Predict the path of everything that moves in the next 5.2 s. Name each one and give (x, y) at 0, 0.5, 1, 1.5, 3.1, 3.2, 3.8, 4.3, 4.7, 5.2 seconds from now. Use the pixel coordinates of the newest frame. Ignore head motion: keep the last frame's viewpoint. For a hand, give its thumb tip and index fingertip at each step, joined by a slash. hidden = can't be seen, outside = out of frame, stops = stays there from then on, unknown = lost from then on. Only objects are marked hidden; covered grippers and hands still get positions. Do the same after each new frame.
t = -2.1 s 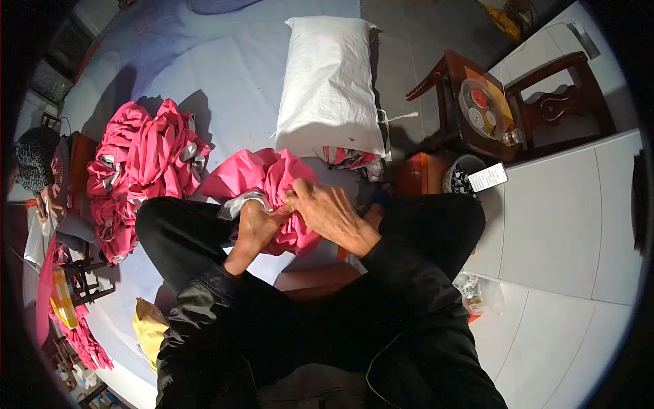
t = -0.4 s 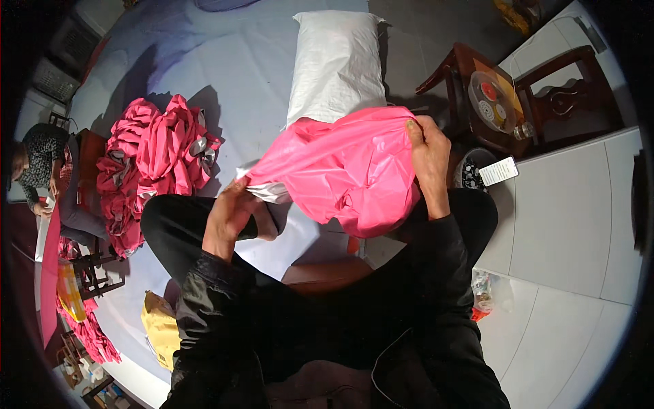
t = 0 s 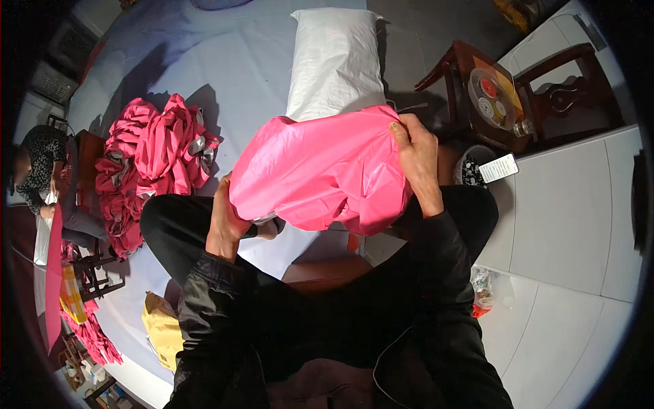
pink and silver folding umbrella: (322, 172) (337, 178) (334, 212) (121, 117) hidden hidden hidden hidden hidden hidden
pink and silver folding umbrella: (359, 149) (359, 149) (359, 149) (359, 149) (372, 164) (371, 162) (315, 180) (315, 158) (310, 137) (305, 131)
left hand: (232, 176)/(248, 170) (295, 189)/(260, 154) (325, 210)/(308, 189) (87, 137)/(94, 135) (301, 208)/(299, 190) (301, 207)/(299, 189) (285, 200)/(280, 192) (304, 216)/(293, 212) (300, 191)/(287, 185) (319, 196)/(304, 184)
right hand: (396, 123)/(397, 121) (358, 147)/(362, 138) (352, 148)/(352, 133) (398, 125)/(390, 114) (354, 158)/(359, 162) (352, 162)/(356, 167) (317, 174)/(319, 177) (310, 148)/(307, 154) (292, 127)/(286, 136) (301, 123)/(292, 133)

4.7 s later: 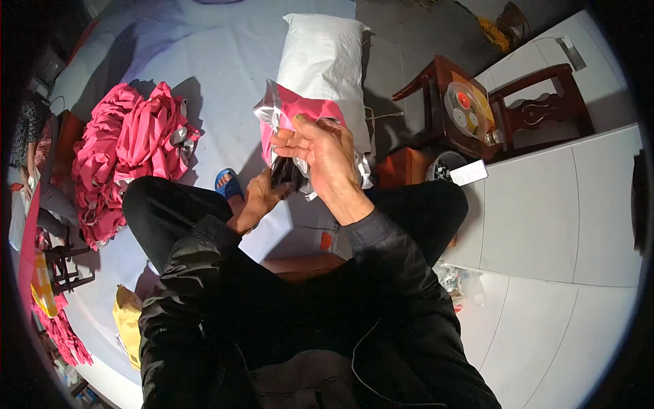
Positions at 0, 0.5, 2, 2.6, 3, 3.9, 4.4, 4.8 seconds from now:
pink and silver folding umbrella: (301, 133) (298, 126) (311, 145) (293, 148) (306, 158) (320, 183) stops
left hand: (287, 183)/(274, 178) (304, 190)/(290, 178) (279, 167)/(282, 171) (273, 166)/(274, 171) (283, 174)/(285, 180) (297, 179)/(299, 172) (284, 174)/(286, 171) (290, 182)/(292, 179)
right hand: (300, 115)/(292, 123) (311, 111)/(300, 120) (375, 128)/(370, 122) (334, 172)/(330, 150) (339, 157)/(336, 147) (335, 162)/(328, 155) (332, 171)/(324, 162) (320, 175)/(313, 163)

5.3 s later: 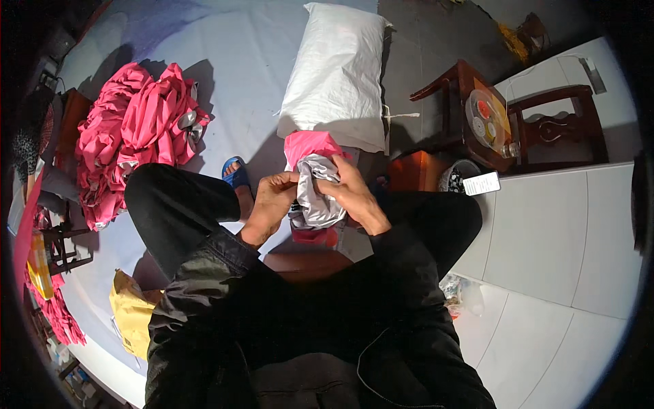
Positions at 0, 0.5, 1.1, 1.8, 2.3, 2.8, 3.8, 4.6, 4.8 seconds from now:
pink and silver folding umbrella: (316, 184) (297, 169) (286, 175) (271, 170) (284, 175) (292, 183) stops
left hand: (302, 184)/(307, 176) (285, 167)/(299, 171) (278, 155)/(295, 153) (281, 160)/(284, 153) (308, 178)/(306, 166) (309, 189)/(307, 181) (304, 188)/(306, 175) stops
right hand: (314, 182)/(316, 164) (288, 213)/(292, 189) (330, 170)/(331, 155) (315, 183)/(322, 179) (320, 172)/(322, 175) (327, 169)/(327, 176) (326, 171)/(328, 182) (327, 169)/(329, 174) (328, 169)/(330, 173)

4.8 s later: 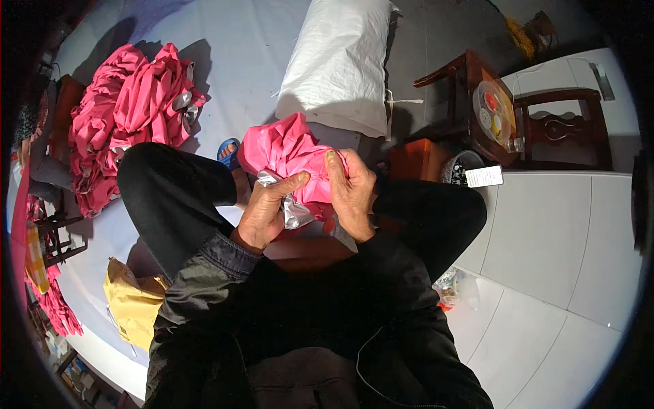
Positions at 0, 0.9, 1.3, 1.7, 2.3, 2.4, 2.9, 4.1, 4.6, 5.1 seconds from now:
left hand: (301, 175)/(305, 163) (297, 174)/(304, 165) (299, 174)/(308, 164) (302, 173)/(308, 162) (311, 177)/(310, 161) (309, 177)/(308, 161) (307, 177)/(310, 166) (288, 166)/(294, 164) (299, 161)/(305, 157) (298, 158)/(306, 156)
right hand: (329, 155)/(332, 159) (326, 158)/(325, 174) (326, 159)/(329, 168) (324, 157)/(328, 163) (322, 153)/(324, 164) (322, 153)/(324, 164) (318, 153)/(322, 165) (449, 189)/(454, 180) (456, 196)/(460, 188) (474, 198)/(473, 193)

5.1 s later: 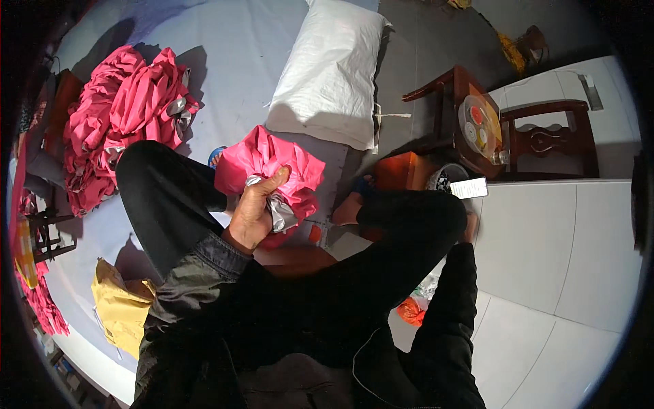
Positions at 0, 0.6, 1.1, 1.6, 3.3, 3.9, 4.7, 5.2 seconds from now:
pink and silver folding umbrella: (271, 179) (249, 172) (243, 157) (252, 159) (249, 162) (254, 164) (256, 166) (262, 176)
left hand: (283, 168)/(290, 167) (258, 159)/(266, 156) (254, 157)/(262, 153) (265, 163)/(270, 159) (267, 166)/(270, 165) (280, 183)/(274, 175) (282, 187)/(278, 182) (281, 192)/(275, 191)
right hand: (456, 209)/(454, 204) (414, 126)/(405, 118) (281, 175)/(290, 166) (282, 179)/(295, 168) (284, 170)/(292, 155) (287, 175)/(300, 182) (284, 181)/(297, 181) (288, 183)/(309, 182)

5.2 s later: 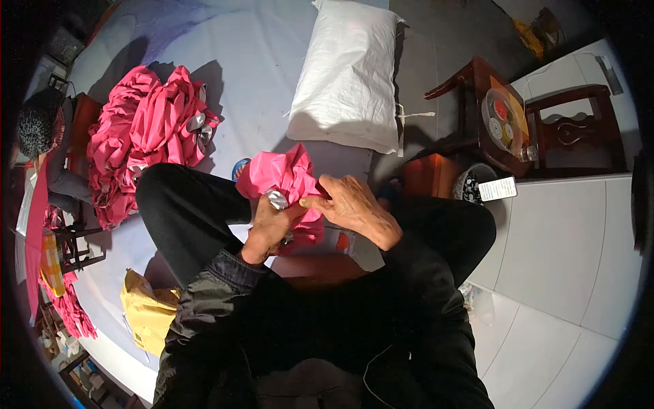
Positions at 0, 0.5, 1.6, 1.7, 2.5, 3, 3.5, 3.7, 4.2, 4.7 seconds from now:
pink and silver folding umbrella: (283, 189) (290, 189) (294, 189) (289, 187) (313, 192) (313, 206) (319, 238) (322, 235) (322, 230) (340, 229)
left hand: (304, 204)/(298, 204) (310, 213)/(308, 211) (315, 203)/(305, 211) (309, 202)/(301, 211) (310, 199)/(299, 200) (316, 220)/(310, 216) (309, 224)/(315, 207) (306, 227)/(316, 208) (310, 247)/(329, 232) (320, 247)/(337, 233)
right hand: (309, 196)/(331, 194) (307, 203)/(328, 205) (316, 191)/(327, 198) (311, 191)/(321, 197) (332, 195)/(348, 199) (335, 192)/(347, 196) (311, 219)/(311, 217) (311, 236)/(311, 233) (453, 145)/(452, 143) (513, 124)/(516, 124)

